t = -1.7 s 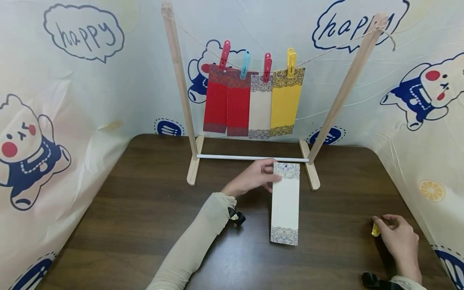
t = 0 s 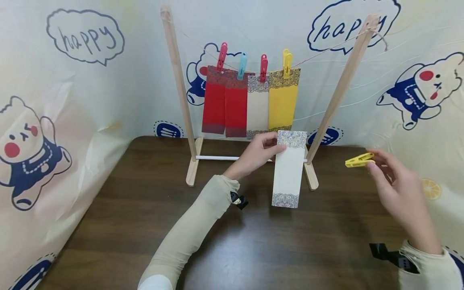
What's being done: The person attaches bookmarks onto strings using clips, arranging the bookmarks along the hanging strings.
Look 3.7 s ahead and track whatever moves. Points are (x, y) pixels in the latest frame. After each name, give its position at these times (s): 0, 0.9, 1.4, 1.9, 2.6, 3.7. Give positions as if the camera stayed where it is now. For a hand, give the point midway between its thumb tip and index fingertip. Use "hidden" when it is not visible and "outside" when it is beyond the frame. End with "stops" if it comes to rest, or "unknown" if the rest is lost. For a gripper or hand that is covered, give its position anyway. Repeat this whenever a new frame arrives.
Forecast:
white bookmark with patterned ends: (289, 169) (294, 155) (302, 140) (309, 131) (323, 108) (324, 102)
yellow plastic clip: (360, 160) (366, 120) (354, 98) (350, 78) (337, 42) (319, 54)
left hand: (280, 147) (287, 133) (292, 119) (299, 108) (303, 89) (299, 85)
right hand: (361, 158) (368, 116) (356, 95) (352, 73) (335, 30) (309, 42)

